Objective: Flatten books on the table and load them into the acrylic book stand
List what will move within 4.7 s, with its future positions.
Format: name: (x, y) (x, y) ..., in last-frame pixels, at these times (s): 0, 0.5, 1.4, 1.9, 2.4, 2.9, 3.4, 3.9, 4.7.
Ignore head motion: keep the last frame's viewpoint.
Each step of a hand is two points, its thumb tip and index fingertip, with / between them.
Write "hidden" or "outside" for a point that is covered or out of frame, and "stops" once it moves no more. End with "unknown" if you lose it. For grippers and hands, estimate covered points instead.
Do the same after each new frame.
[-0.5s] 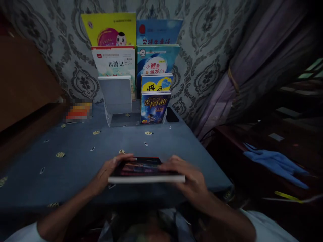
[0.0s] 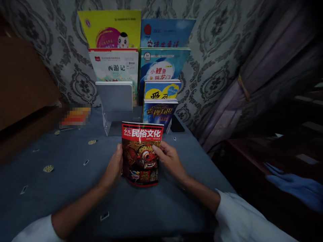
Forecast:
red and black folk culture book: (141, 154) (139, 158) (138, 161) stops
left hand: (120, 141)/(136, 139) (127, 144)/(132, 145) (125, 148)/(127, 142) (125, 148)/(127, 141) (133, 145)/(136, 141) (154, 172)/(158, 160) (158, 197)/(168, 190) (157, 201)/(168, 197) (156, 202)/(167, 198)
right hand: (152, 145)/(146, 143) (144, 145)/(144, 148) (137, 150)/(134, 143) (147, 144)/(141, 139) (149, 139)/(143, 133) (149, 138)/(143, 135) (140, 153)/(136, 145) (129, 155)/(124, 145) (139, 165)/(133, 152)

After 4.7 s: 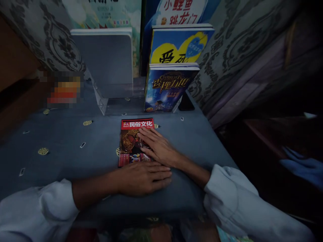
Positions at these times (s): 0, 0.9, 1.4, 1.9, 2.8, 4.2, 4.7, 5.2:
red and black folk culture book: (137, 143) (137, 143) (140, 144) (142, 149) (137, 149) (143, 141) (119, 119) (60, 11)
left hand: (159, 185)/(170, 182) (130, 129)/(129, 120) (124, 117)/(123, 116) (124, 115)/(131, 122) (122, 176)/(135, 151) (116, 123)/(131, 136) (63, 100)/(105, 109) unknown
right hand: (140, 149)/(134, 135) (152, 136)/(147, 127) (152, 138)/(147, 130) (150, 134)/(148, 132) (163, 156)/(144, 156) (162, 155)/(149, 144) (141, 122)/(133, 117) (120, 35)/(111, 31)

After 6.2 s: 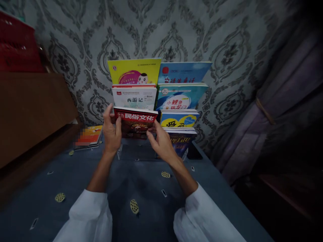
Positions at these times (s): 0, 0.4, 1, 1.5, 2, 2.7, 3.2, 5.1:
left hand: (120, 116)/(113, 104) (120, 117)/(119, 106) (116, 116)/(113, 105) (116, 119)/(117, 111) (118, 121)/(117, 109) (116, 121)/(120, 117) (115, 122)/(119, 119) (94, 141)/(94, 140)
right hand: (148, 131)/(148, 115) (148, 132)/(148, 116) (147, 132)/(149, 113) (144, 135)/(144, 119) (142, 136)/(146, 120) (141, 135)/(146, 120) (141, 135)/(144, 123) (127, 192)/(121, 193)

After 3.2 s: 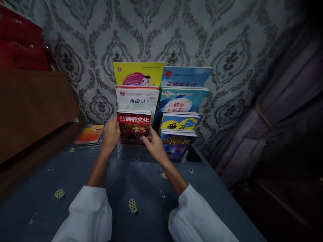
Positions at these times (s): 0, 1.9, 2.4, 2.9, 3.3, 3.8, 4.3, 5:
orange and yellow paperback book: (89, 134) (92, 133) (92, 149) (91, 167) (95, 185) (122, 200) (151, 197) (153, 188)
left hand: (117, 122)/(121, 119) (95, 140)/(95, 139) unknown
right hand: (142, 136)/(146, 124) (126, 192)/(120, 192) (126, 192)/(120, 192) (126, 190)/(119, 189) (131, 193)/(125, 184) (163, 187)/(159, 176) (176, 187)/(171, 177) (162, 183)/(157, 171)

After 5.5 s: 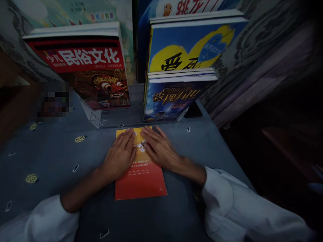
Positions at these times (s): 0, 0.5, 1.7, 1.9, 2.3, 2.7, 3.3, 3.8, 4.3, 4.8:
left hand: (135, 147)/(137, 134) (136, 148)/(138, 134) (150, 174)/(162, 164) (154, 200)/(166, 188) (153, 200)/(166, 192) (151, 193)/(165, 187) (153, 191)/(161, 169) (123, 141)/(126, 128) stops
right hand: (143, 144)/(135, 135) (149, 140)/(141, 132) (153, 132)/(145, 126) (153, 133)/(145, 127) (150, 139)/(141, 133) (150, 138)/(143, 133) (150, 139)/(142, 132) (148, 140)/(141, 133) (124, 195)/(110, 183) (143, 190)/(136, 159)

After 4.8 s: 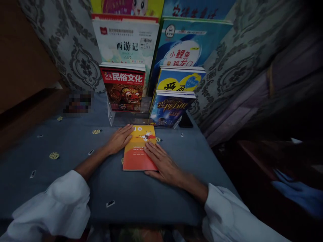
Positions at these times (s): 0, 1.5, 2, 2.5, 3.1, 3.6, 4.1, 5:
orange and yellow paperback book: (141, 147) (148, 150) (143, 147) stops
left hand: (132, 136)/(134, 130) (128, 162)/(128, 140) (135, 137)/(133, 135) (137, 148)/(135, 136) (138, 145)/(136, 133) (138, 139)/(137, 129) (140, 138)/(143, 130) (159, 172)/(168, 167)
right hand: (145, 174)/(142, 148) (156, 159)/(153, 150) (153, 147)/(151, 144) (156, 148)/(152, 140) (154, 145)/(150, 137) (148, 136)/(143, 129) (156, 129)/(150, 126) (156, 129)/(150, 126)

